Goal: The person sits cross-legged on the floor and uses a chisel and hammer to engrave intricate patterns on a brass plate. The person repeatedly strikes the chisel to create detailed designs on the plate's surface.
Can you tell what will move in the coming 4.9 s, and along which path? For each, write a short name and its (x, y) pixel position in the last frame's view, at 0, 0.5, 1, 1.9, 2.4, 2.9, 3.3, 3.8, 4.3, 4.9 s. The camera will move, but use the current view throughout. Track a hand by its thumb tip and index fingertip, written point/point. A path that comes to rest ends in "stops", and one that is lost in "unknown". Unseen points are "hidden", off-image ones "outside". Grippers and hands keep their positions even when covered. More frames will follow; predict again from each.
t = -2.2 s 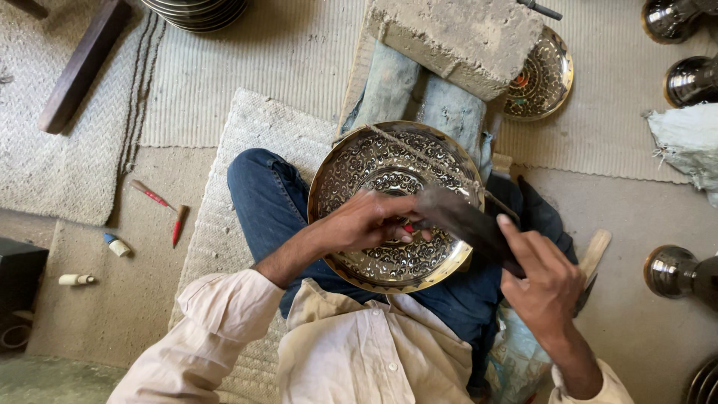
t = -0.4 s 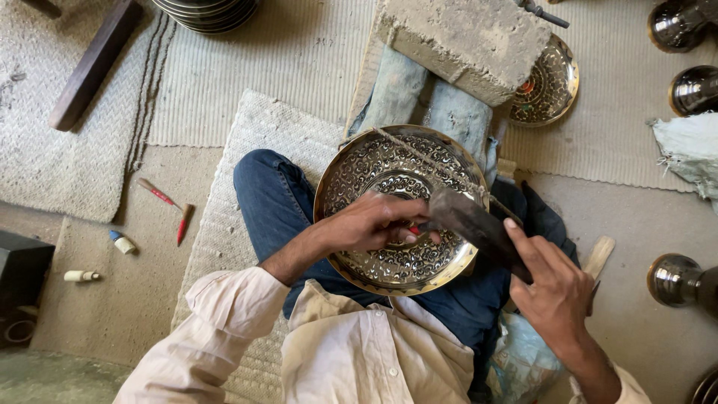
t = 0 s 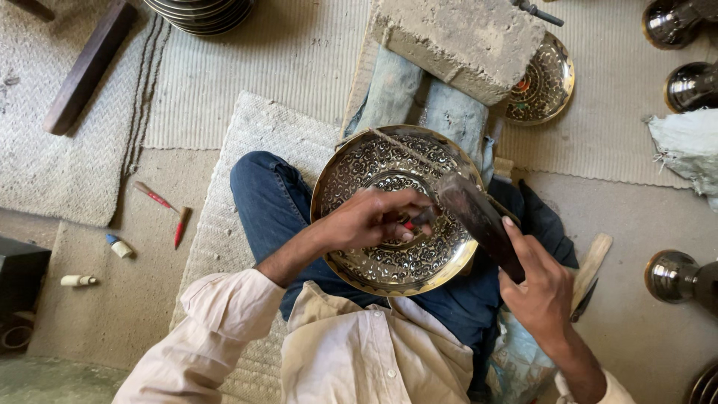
dark wooden mallet stick: (485, 228) (515, 235) (484, 242) (520, 236) (488, 241) (535, 255) (623, 304) (519, 242) (570, 234) (559, 231)
small chisel with red band: (416, 222) (418, 233) (418, 233) (419, 233) (417, 223) (450, 215) (457, 224) (455, 227) stops
left hand: (416, 238)/(437, 209) (411, 246)/(442, 223) (412, 247)/(444, 224) (413, 247)/(444, 225) (417, 233)/(440, 215) (445, 233)/(471, 197) (445, 240)/(477, 209) (443, 241)/(479, 214) stops
right hand: (513, 269)/(517, 222) (499, 275)/(521, 231) (500, 280)/(523, 230) (513, 279)/(525, 229) (501, 275)/(521, 238) (482, 287)/(518, 269) (532, 295)/(611, 290) (519, 282)/(558, 236) (525, 277)/(561, 232) (527, 270)/(568, 220)

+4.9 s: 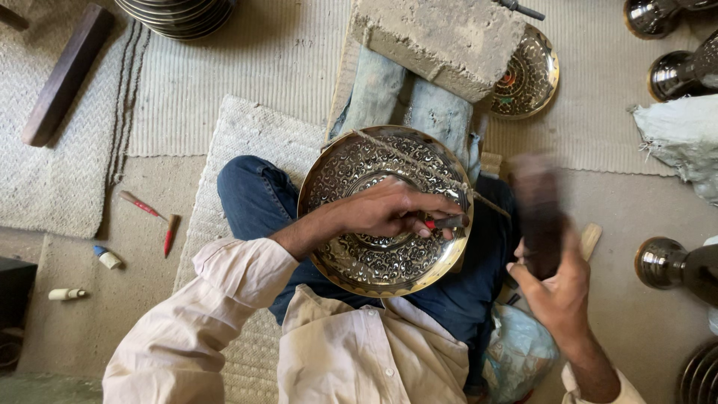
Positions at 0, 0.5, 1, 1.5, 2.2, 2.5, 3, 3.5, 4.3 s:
dark wooden mallet stick: (541, 219) (515, 224) (554, 220) (542, 225) (538, 186) (611, 186) (499, 172) (512, 159) (484, 162)
small chisel with red band: (442, 223) (443, 222) (442, 216) (418, 176) (421, 179) (421, 179) (420, 178) stops
left hand: (430, 235)/(463, 210) (432, 237)/(464, 211) (438, 232)/(465, 200) (415, 191)/(430, 160) (415, 193)/(431, 160) (413, 193)/(435, 157) (410, 193)/(430, 157) (411, 191)/(428, 153) (413, 189)/(422, 155)
right hand: (513, 259)/(549, 207) (518, 264)/(530, 214) (521, 259)/(561, 215) (494, 255)/(537, 222) (502, 222)/(544, 183) (528, 221)/(602, 182) (507, 220)/(525, 159) (504, 215)/(521, 150) (501, 203)/(508, 135)

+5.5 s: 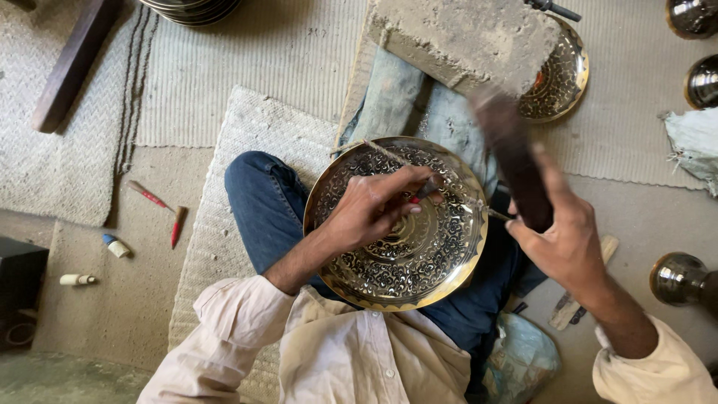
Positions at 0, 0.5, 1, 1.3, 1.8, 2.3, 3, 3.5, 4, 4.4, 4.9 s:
dark wooden mallet stick: (516, 163) (475, 182) (474, 166) (497, 146) (476, 155) (469, 159) (566, 264) (614, 352) (490, 249) (485, 243) (524, 239)
small chisel with red band: (422, 193) (418, 194) (415, 191) (415, 193) (411, 190) (408, 192) (413, 236) (418, 247) stops
left hand: (418, 208)/(431, 172) (415, 207)/(423, 168) (411, 207)/(419, 171) (412, 207)/(420, 168) (407, 204)/(414, 171) (406, 206)/(408, 173) (402, 243)/(431, 223) (408, 259)/(441, 240) (408, 251)/(437, 233) stops
right hand: (512, 221)/(519, 153) (515, 214)/(512, 147) (507, 211)/(503, 140) (511, 207)/(509, 136) (510, 210)/(489, 146) (507, 203)/(487, 139) (491, 268)/(546, 254) (530, 317)/(625, 327) (499, 292)/(526, 254) (507, 290)/(525, 243) (501, 289)/(546, 238)

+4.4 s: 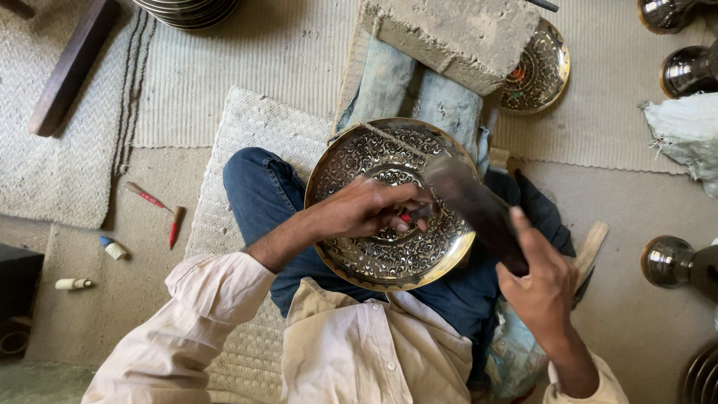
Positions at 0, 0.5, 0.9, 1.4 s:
dark wooden mallet stick: (480, 215) (518, 207) (519, 208) (469, 220)
right hand: (505, 262)/(519, 211) (498, 259)/(538, 203) (494, 262)/(536, 205) (504, 260)/(503, 213)

